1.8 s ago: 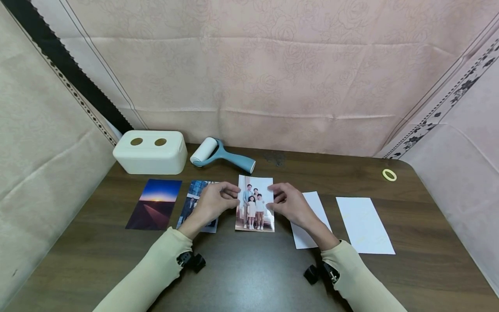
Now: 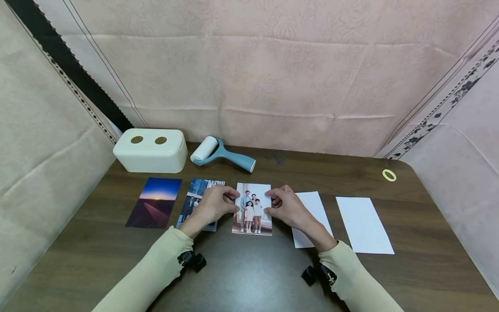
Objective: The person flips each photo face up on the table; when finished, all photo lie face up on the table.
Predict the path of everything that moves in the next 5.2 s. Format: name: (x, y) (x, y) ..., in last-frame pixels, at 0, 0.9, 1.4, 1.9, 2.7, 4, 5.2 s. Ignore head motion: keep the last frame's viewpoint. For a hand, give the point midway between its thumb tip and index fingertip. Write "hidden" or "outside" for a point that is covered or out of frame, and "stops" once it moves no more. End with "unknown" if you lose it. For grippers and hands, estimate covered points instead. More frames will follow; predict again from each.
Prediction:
left hand: (237, 203) (260, 197) (290, 210) (302, 224) (304, 232) (303, 230) (307, 223)
right hand: (263, 204) (280, 190) (303, 187) (316, 192) (322, 205) (324, 214) (323, 211)

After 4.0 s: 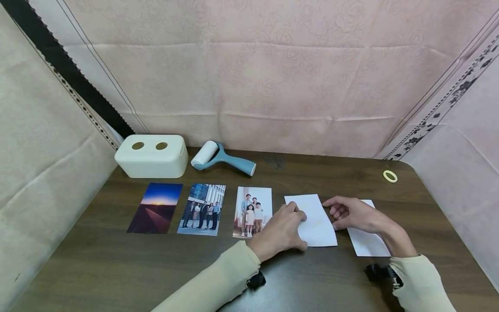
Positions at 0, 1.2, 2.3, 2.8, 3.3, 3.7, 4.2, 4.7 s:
pink sky silhouette photo: (311, 220) (311, 220) (304, 221) (304, 211) (308, 204) stops
left hand: (305, 233) (308, 226) (306, 212) (304, 204) (304, 199) (301, 196) (295, 195) (290, 198)
right hand: (326, 217) (324, 213) (309, 213) (306, 213) (312, 210) (316, 207) (317, 202) (318, 202)

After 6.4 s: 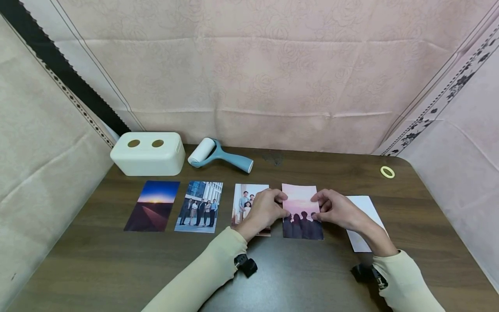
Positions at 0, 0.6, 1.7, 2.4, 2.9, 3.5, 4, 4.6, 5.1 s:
red autumn scene photo: (359, 236) (359, 236) (359, 236) (359, 236) (359, 236) (374, 227) stops
left hand: (287, 207) (287, 208) (294, 204) (340, 222) (358, 232) (357, 240) stops
right hand: (310, 209) (310, 210) (321, 201) (354, 196) (368, 202) (372, 207) (373, 209) (383, 220) (383, 216)

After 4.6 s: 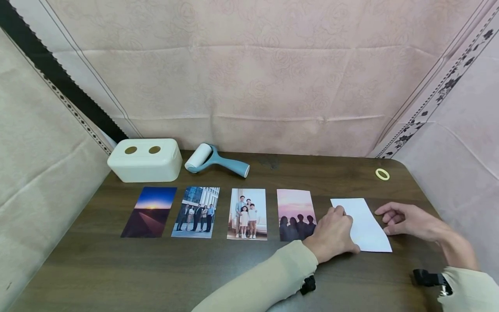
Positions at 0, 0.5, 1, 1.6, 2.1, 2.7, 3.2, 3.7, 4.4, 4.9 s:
red autumn scene photo: (362, 224) (364, 224) (363, 222) (360, 224) (353, 225) (351, 218) (350, 209) (351, 209) (348, 210) (347, 212)
left hand: (352, 242) (354, 243) (358, 229) (358, 216) (354, 214) (349, 211) (345, 207) (342, 205) (333, 206) (332, 213)
right hand: (378, 222) (378, 218) (377, 214) (366, 212) (360, 214) (354, 214) (356, 209) (356, 207) stops

